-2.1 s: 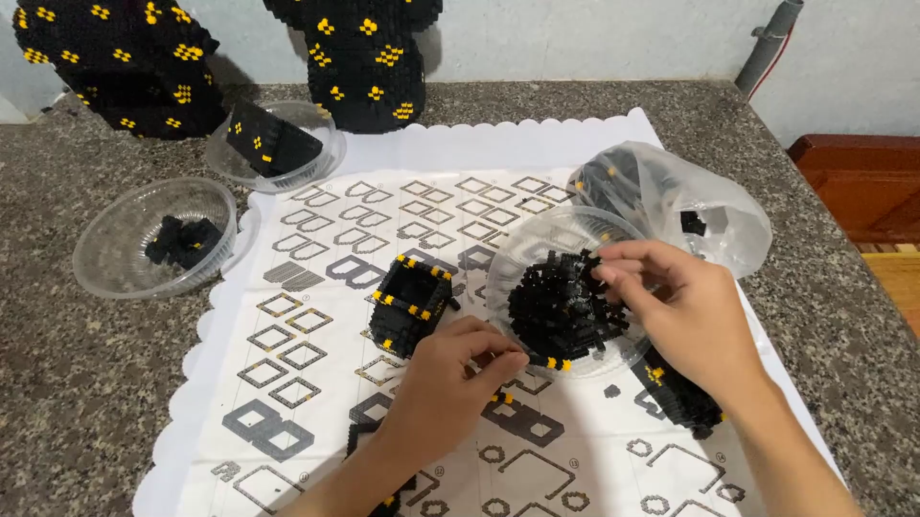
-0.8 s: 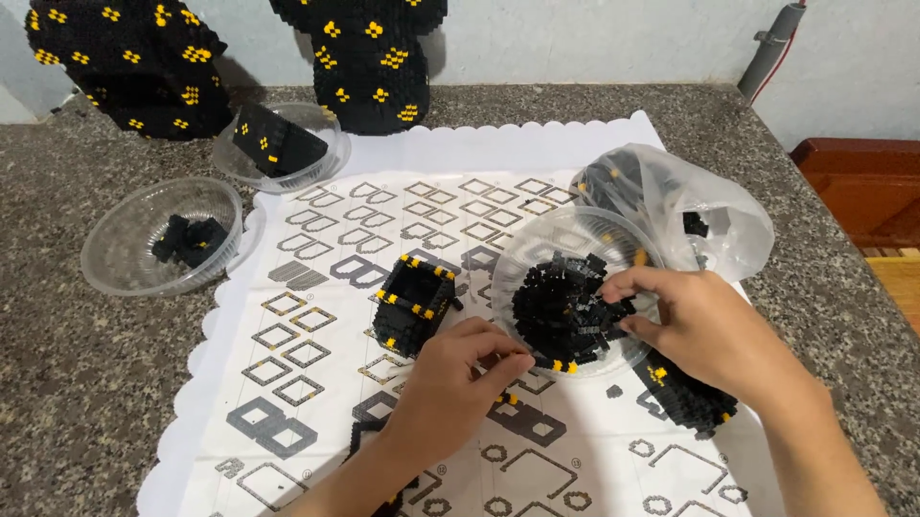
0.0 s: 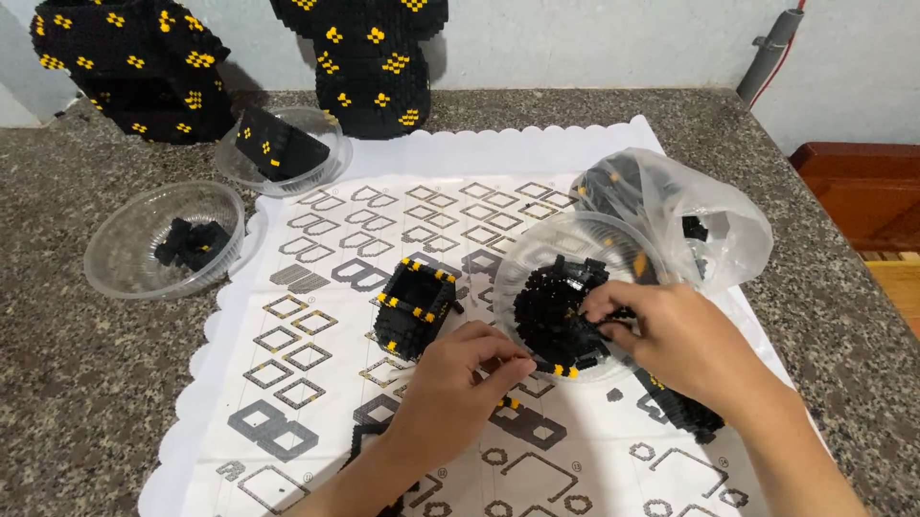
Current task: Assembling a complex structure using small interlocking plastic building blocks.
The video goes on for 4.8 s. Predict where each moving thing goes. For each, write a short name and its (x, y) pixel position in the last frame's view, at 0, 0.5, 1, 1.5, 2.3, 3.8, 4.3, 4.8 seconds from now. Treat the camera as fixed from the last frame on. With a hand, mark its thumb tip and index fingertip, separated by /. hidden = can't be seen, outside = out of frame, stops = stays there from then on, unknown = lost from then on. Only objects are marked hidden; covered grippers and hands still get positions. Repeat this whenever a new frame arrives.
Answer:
black and yellow block frame: (533, 379) (536, 381) (536, 382) (539, 383) (521, 353) (517, 332) stops
clear plastic bowl of black blocks: (576, 297) (576, 296) (579, 297) (581, 295) (574, 278) stops
left hand: (530, 360)/(531, 367) (532, 361)/(535, 366) (533, 364)/(536, 369) (536, 366)/(537, 371) (513, 333)/(520, 349) (527, 366)/(528, 337) (528, 366)/(532, 338) (536, 371)/(531, 342)
right hand: (611, 331)/(590, 318) (612, 318)/(589, 294) (611, 324)/(591, 283) (608, 320)/(602, 289) (561, 440)/(558, 448) (546, 374)/(537, 349) (550, 374)/(537, 347) (540, 376)/(535, 358)

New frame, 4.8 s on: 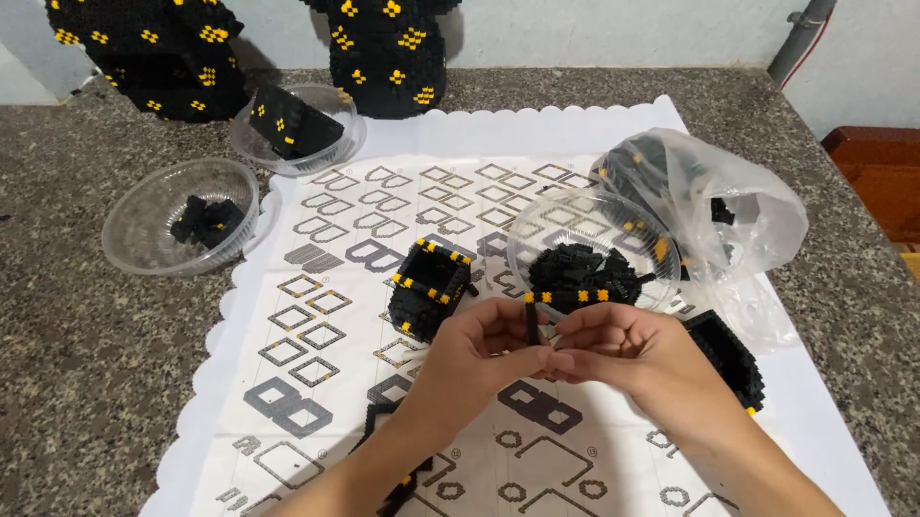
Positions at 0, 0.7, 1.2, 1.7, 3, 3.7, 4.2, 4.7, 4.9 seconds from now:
black and yellow block frame: (538, 316) (536, 316) (537, 311) (521, 357) (537, 374) (535, 373) (534, 367) stops
white plastic block tool: hidden hidden (480, 350) (480, 350) (556, 397) (545, 414) (546, 411) (544, 411) (549, 418)
left hand: (554, 353)/(549, 324) (546, 350)/(543, 330) (448, 256)/(449, 235) (493, 315)/(509, 307) (546, 403)/(527, 409) (536, 417)/(525, 418) (530, 407)/(521, 412) (533, 409)/(522, 412) (535, 418)/(522, 416)
right hand: (557, 359)/(553, 341) (555, 354)/(556, 340) (559, 353)/(551, 332) (547, 386)/(538, 375) (566, 420)/(573, 402) (564, 423)/(565, 404) (559, 417)/(555, 403) (560, 421)/(559, 387) (561, 421)/(555, 379)

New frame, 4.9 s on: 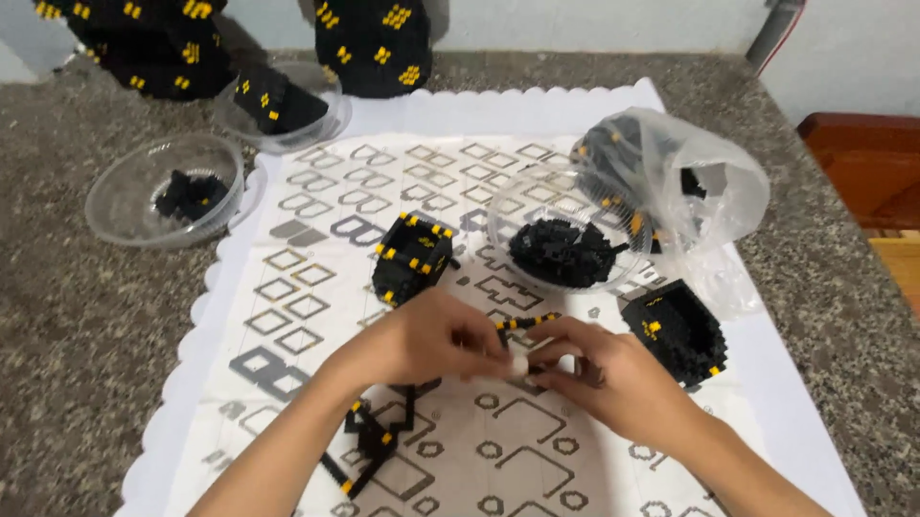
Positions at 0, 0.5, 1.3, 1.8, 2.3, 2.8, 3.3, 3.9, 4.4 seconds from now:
black and yellow block frame: (513, 327) (515, 326) (518, 363) (528, 324) (519, 308) (530, 279) (495, 255) (501, 255) (503, 257)
white plastic block tool: (517, 362) (531, 364) (524, 341) (499, 300) (469, 242) stops
left hand: (509, 372)/(497, 373) (527, 368)/(512, 373) (521, 347)/(512, 356) (478, 299)/(485, 295) (537, 346)/(540, 327) (525, 314)/(529, 305) (486, 277)/(497, 272) (499, 279)/(500, 264) (498, 280)/(501, 269)
right hand: (535, 378)/(530, 340) (537, 369)/(527, 325) (539, 371)/(523, 325) (548, 364)/(539, 319) (557, 345)/(568, 348) (558, 339)/(569, 328) (604, 219)/(590, 210) (583, 242)/(577, 220) (585, 220)/(574, 201)

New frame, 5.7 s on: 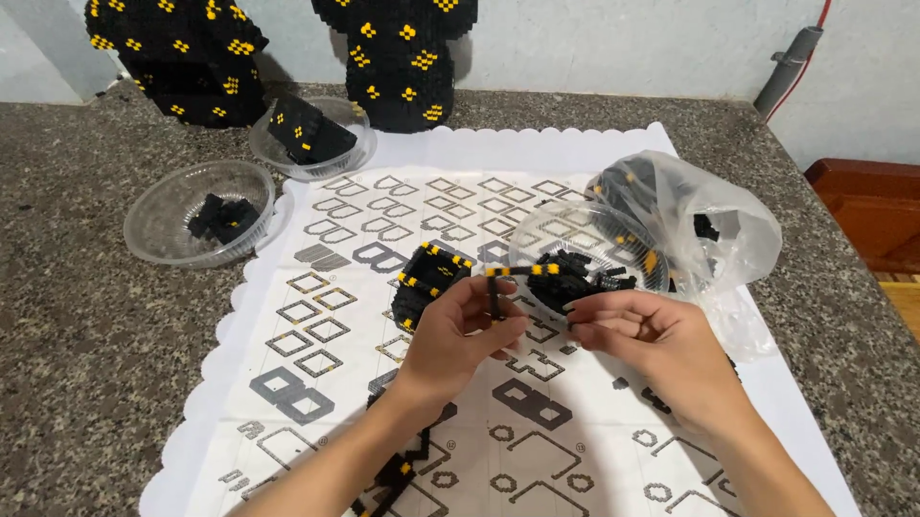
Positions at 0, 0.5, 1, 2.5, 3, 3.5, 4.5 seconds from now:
black and yellow block frame: (497, 287) (503, 296) (513, 295) (524, 301) (527, 305) (523, 322) (514, 357)
small black building block: (571, 323) (558, 336) (549, 332) (545, 336) (543, 342) hidden hidden
left hand: (521, 321)/(517, 292) (527, 328)/(523, 291) (525, 334)/(528, 293) (532, 338)/(532, 320) (534, 344)/(527, 317) (529, 338)/(526, 319) (497, 340)/(502, 322)
right hand: (581, 337)/(570, 312) (569, 346)/(559, 328) (568, 345)/(557, 328) (563, 347)/(565, 317) (553, 352)/(562, 318) (545, 362)/(559, 320) (554, 383)/(549, 337)

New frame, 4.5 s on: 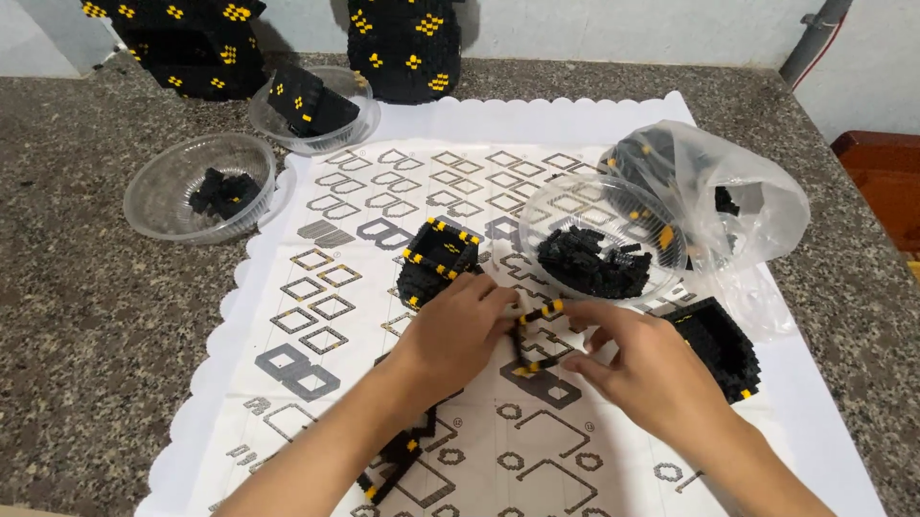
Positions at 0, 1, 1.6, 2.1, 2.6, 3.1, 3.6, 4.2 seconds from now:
black and yellow block frame: (523, 336) (528, 357) (556, 367) (530, 375) (533, 371) (534, 371) (540, 344) (525, 366)
white plastic block tool: (505, 276) (532, 304) (561, 325) (541, 313) (545, 352) (556, 371) (562, 381) (542, 350)
left hand: (506, 319)/(510, 300) (531, 319)/(535, 294) (555, 342)/(561, 339) (532, 311)/(542, 320) (536, 349)/(538, 358) (547, 362)/(548, 357) (542, 372)/(548, 361) (522, 344)/(525, 334)
right hand: (564, 363)/(560, 316) (547, 368)/(566, 368) (572, 342)/(560, 327) (546, 344)/(538, 333) (547, 395)/(541, 355) (547, 387)/(532, 319) stops

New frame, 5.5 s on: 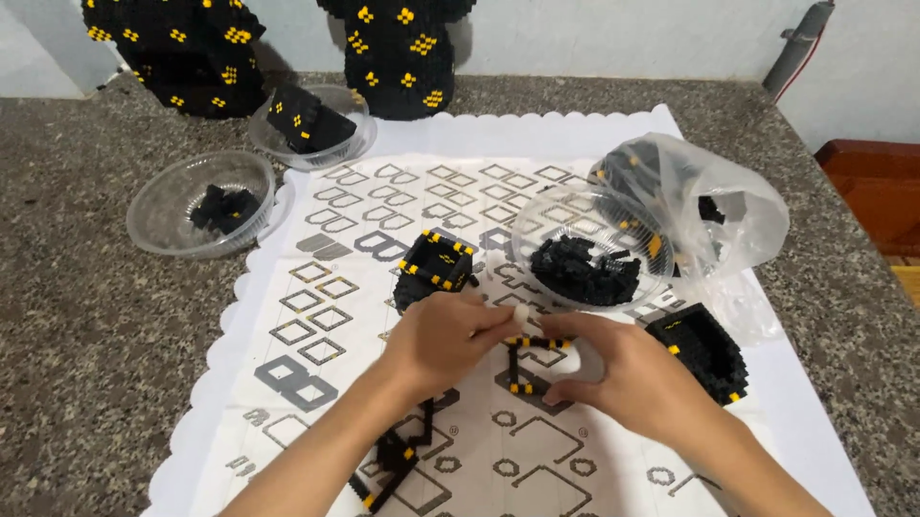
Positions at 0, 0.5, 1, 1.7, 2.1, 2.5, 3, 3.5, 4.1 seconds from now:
black and yellow block frame: (520, 363) (517, 364) (515, 369) (520, 369) (522, 345) (520, 345) (504, 360) (507, 333) (517, 279)
white plastic block tool: (523, 316) (536, 314) (538, 320) (518, 346) (540, 371) (535, 370) (496, 290) (492, 269) (492, 269)
left hand: (515, 321)/(519, 319) (535, 325)/(535, 334) (534, 327)/(535, 337) (521, 358)/(484, 373) (535, 386)/(532, 387) (532, 379)/(524, 391) (455, 328)/(492, 279) (504, 291)/(515, 311) (523, 313)/(528, 294)
right hand: (548, 399)/(542, 328) (558, 393)/(560, 324) (551, 391)/(549, 323) (549, 390)/(551, 320) (564, 389)/(551, 325) (560, 386)/(549, 323) (530, 397)/(531, 372) (539, 371)/(548, 372) (577, 327)/(581, 308)

